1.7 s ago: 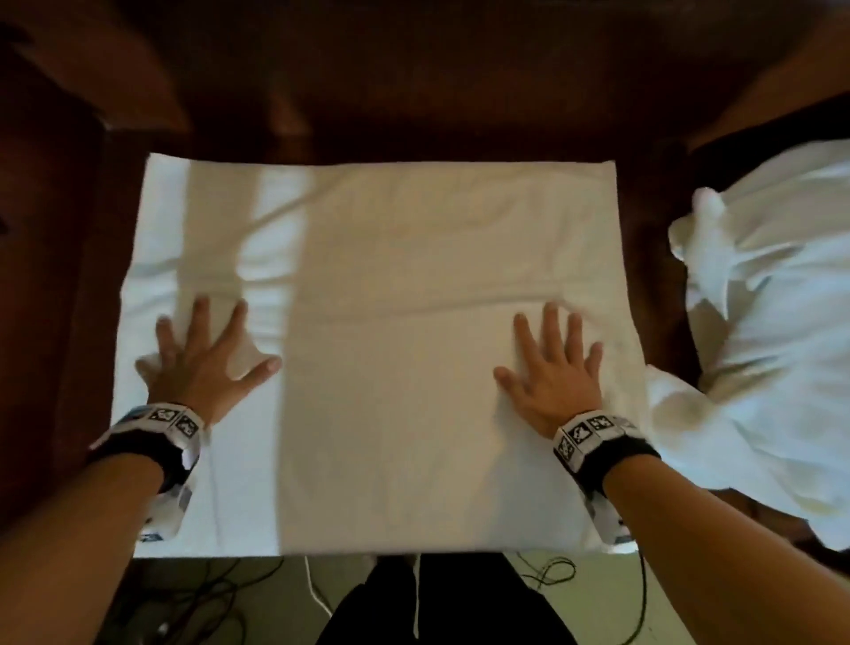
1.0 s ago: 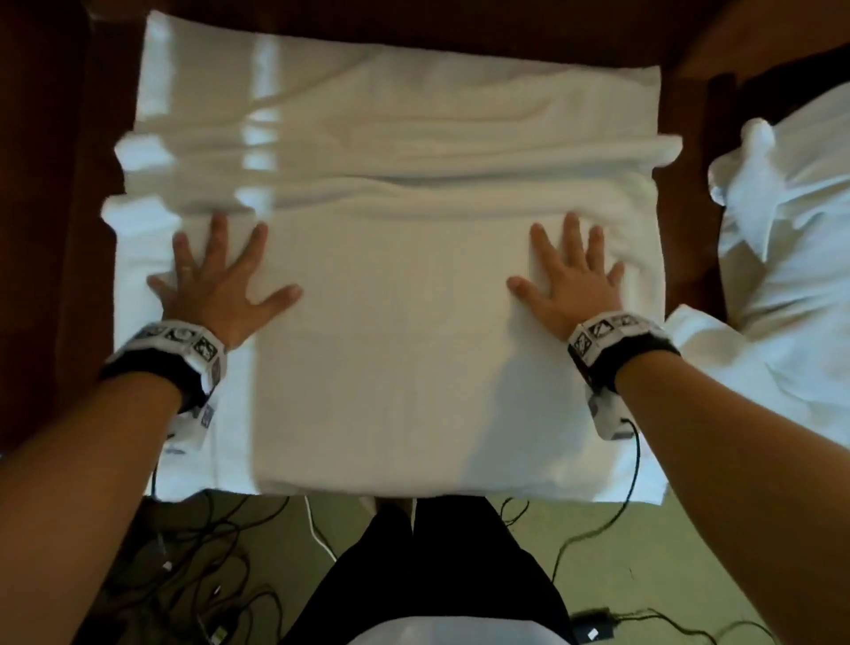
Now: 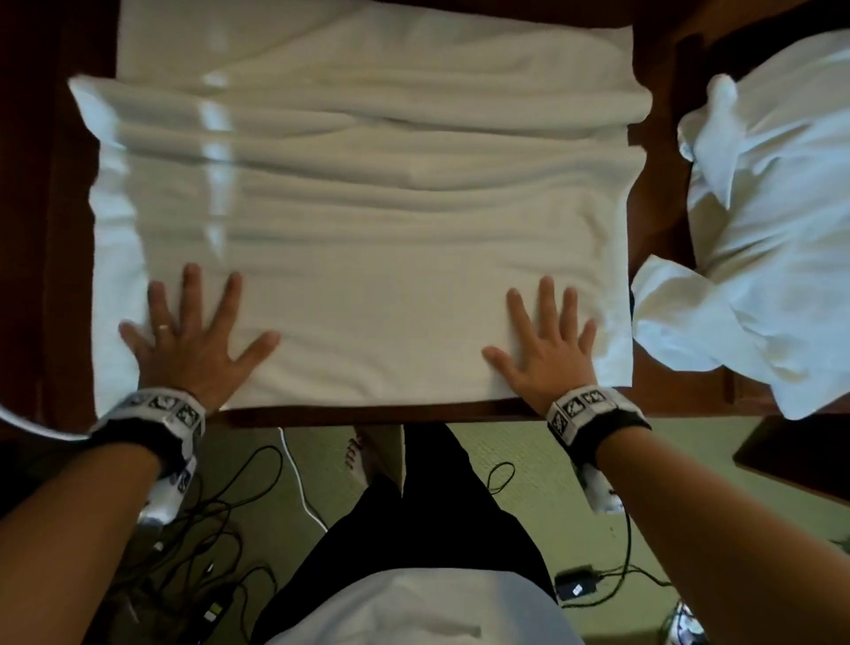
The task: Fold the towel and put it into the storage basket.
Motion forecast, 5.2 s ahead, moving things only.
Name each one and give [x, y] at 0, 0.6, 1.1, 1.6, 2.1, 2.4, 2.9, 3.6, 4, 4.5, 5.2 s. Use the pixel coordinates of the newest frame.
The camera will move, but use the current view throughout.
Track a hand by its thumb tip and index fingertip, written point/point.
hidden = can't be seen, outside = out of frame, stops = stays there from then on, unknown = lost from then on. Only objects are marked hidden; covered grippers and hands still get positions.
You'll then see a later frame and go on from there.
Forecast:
white hotel towel with gold lettering: [365, 213] [365, 228] [375, 249] [381, 256] [387, 205] [380, 205] [382, 249] [382, 242] [390, 249] [390, 249] [407, 220]
left hand: [274, 337]/[232, 279] [263, 445]/[255, 372] [161, 450]/[189, 440] [124, 322]/[144, 310] [144, 197]/[154, 202] [257, 291]/[229, 239] [332, 372]/[305, 314] [336, 368]/[323, 306] [195, 291]/[160, 266] [264, 111]/[250, 83] [238, 24]/[220, 25]
right hand: [490, 350]/[515, 294] [517, 430]/[533, 364] [591, 421]/[580, 414] [649, 341]/[627, 343] [607, 198]/[598, 196] [525, 277]/[539, 234] [418, 356]/[430, 298] [476, 336]/[493, 281] [494, 311]/[502, 270] [545, 122]/[538, 101] [600, 55]/[603, 52]

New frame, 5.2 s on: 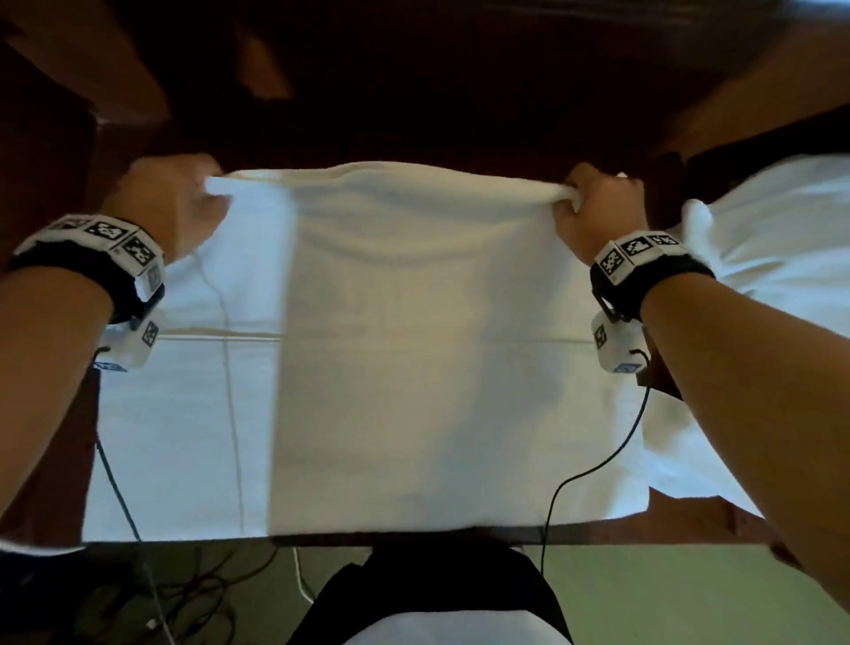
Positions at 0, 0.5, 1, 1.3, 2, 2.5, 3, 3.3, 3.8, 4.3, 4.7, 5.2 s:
white hotel towel with gold lettering: [385, 346] [360, 440] [368, 416] [367, 417] [378, 431] [367, 433] [336, 427] [294, 430] [378, 410] [492, 348] [487, 362] [499, 361]
left hand: [229, 195]/[218, 188] [183, 482]/[177, 448] [198, 527]/[221, 479] [212, 542]/[237, 490] [198, 521]/[195, 468] [255, 466]/[212, 415] [294, 475]/[266, 417] [272, 465]/[243, 411] [310, 440]/[285, 389] [380, 466]/[374, 435] [378, 454]/[377, 391] [388, 446]/[398, 416]
right hand: [566, 198]/[571, 192] [590, 463]/[593, 444] [594, 517]/[579, 468] [606, 539]/[585, 482] [426, 530]/[437, 477] [375, 495]/[399, 448] [558, 463]/[573, 422] [574, 466]/[593, 452] [622, 346]/[635, 339] [660, 259]/[671, 241] [464, 520]/[455, 472] [525, 515]/[531, 482]

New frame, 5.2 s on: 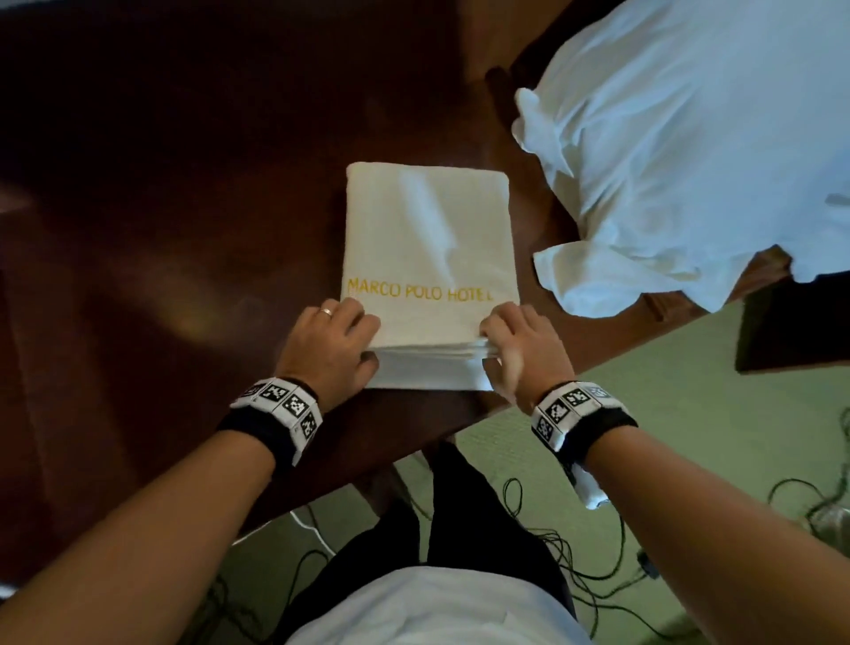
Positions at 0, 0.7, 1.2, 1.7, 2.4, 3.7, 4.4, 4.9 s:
white hotel towel with gold lettering: [429, 266] [421, 288] [420, 287] [420, 291] [421, 300] outside outside outside
left hand: [365, 360]/[363, 333] [341, 409]/[346, 383] [385, 358]/[372, 301] [393, 264]/[374, 214] [388, 334]/[365, 339] outside outside outside
right hand: [497, 367]/[489, 338] [487, 406]/[481, 386] [449, 356]/[466, 310] [447, 265]/[460, 226] [456, 335]/[481, 332] outside outside outside

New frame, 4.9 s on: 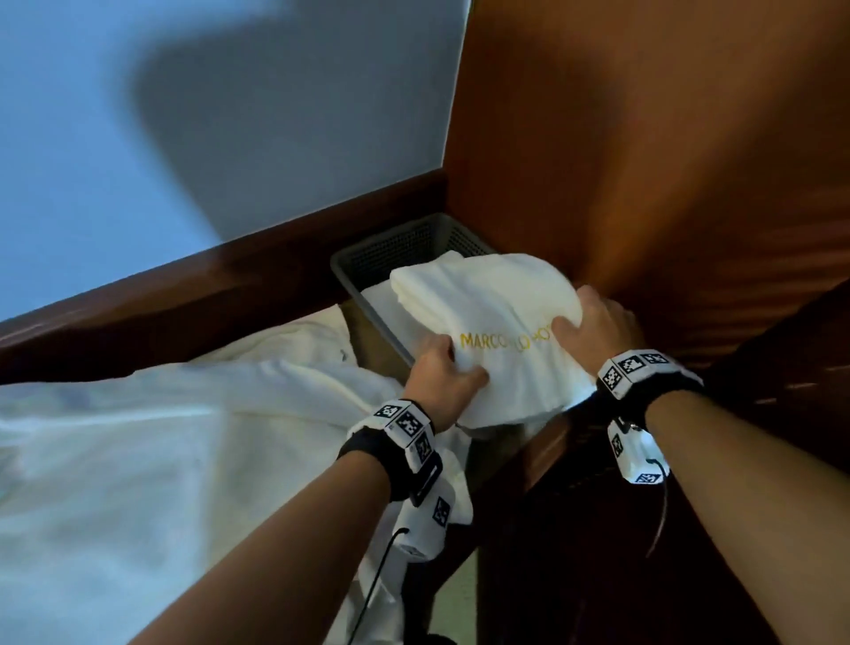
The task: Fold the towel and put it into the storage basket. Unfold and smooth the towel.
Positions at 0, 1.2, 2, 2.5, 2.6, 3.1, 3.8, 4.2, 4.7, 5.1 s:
white hotel towel with gold lettering: [498, 332] [450, 311] [432, 320] stops
white hotel towel with gold lettering: [120, 492] [120, 492] [120, 492] [120, 492] [120, 492] outside [11, 584] [32, 563] outside outside
left hand: [490, 367]/[472, 353] [463, 372]/[443, 344] [81, 482]/[86, 462] outside outside outside outside outside unknown
right hand: [556, 324]/[578, 316] [480, 365]/[484, 323] [245, 435]/[262, 442] outside outside outside outside outside unknown

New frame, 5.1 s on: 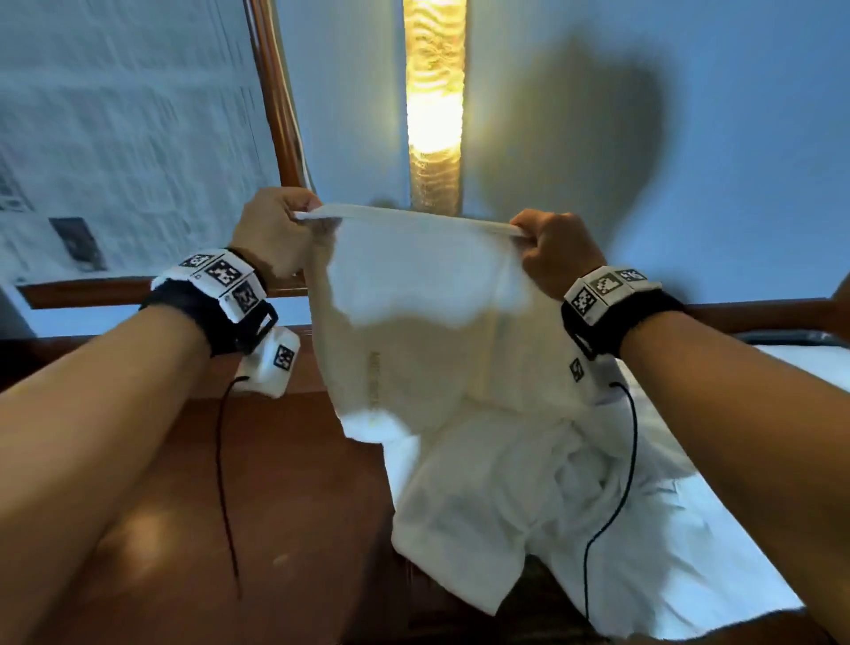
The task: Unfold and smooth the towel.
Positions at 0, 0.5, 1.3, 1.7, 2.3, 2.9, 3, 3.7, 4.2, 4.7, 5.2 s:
white hotel towel with gold lettering: [445, 352] [473, 362] [256, 438] [271, 523] [430, 494] [517, 450] [516, 459] [206, 575] hidden outside outside
left hand: [341, 215]/[326, 235] [342, 142]/[329, 203] [187, 185]/[224, 225] [318, 256]/[340, 290] [458, 279]/[476, 294] [484, 259]/[490, 304] [486, 266]/[483, 315] [32, 252]/[54, 286] outside outside outside
right hand: [522, 240]/[511, 242] [533, 240]/[531, 249] [306, 200]/[347, 232] [374, 325]/[403, 364] [514, 275]/[497, 291] [642, 326]/[625, 333] [602, 295]/[584, 294] [467, 419]/[472, 438] outside outside [282, 591]/outside

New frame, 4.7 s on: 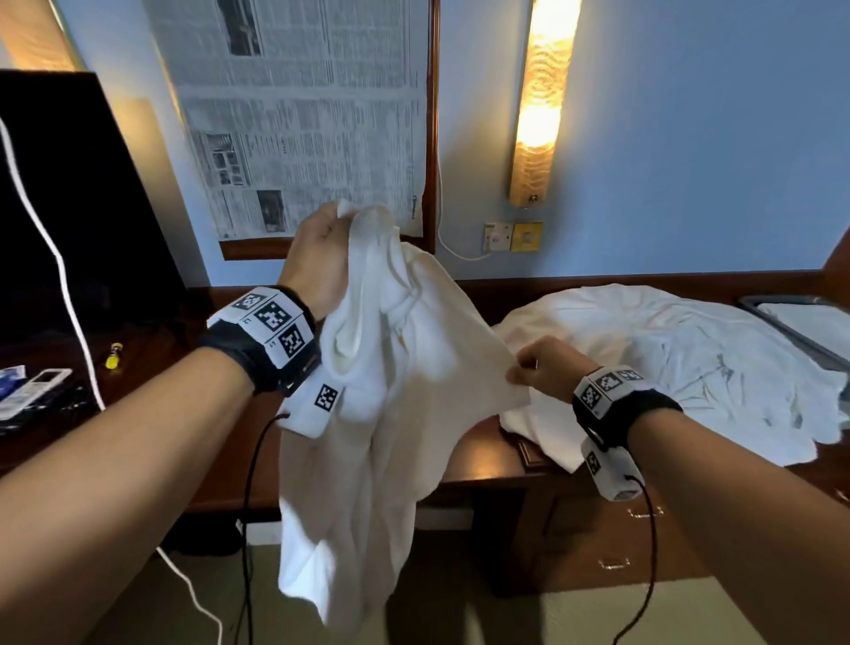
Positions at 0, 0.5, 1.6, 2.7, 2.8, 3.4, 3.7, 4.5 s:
white hotel towel with gold lettering: [385, 399] [394, 389] [390, 313] [393, 402] [398, 402] [401, 371] [398, 374] [378, 367]
left hand: [360, 214]/[367, 231] [341, 217]/[338, 226] [346, 22]/[348, 26] [366, 199]/[370, 217] [373, 206]/[369, 233] [394, 219]/[389, 238] [383, 212]/[378, 237] [379, 241]/[371, 258]
right hand: [507, 374]/[512, 383] [537, 348]/[542, 364] outside/[353, 12] [367, 188]/[378, 194] [377, 206]/[384, 222] [406, 210]/[418, 226] [403, 291]/[408, 304] [394, 311]/[386, 316]

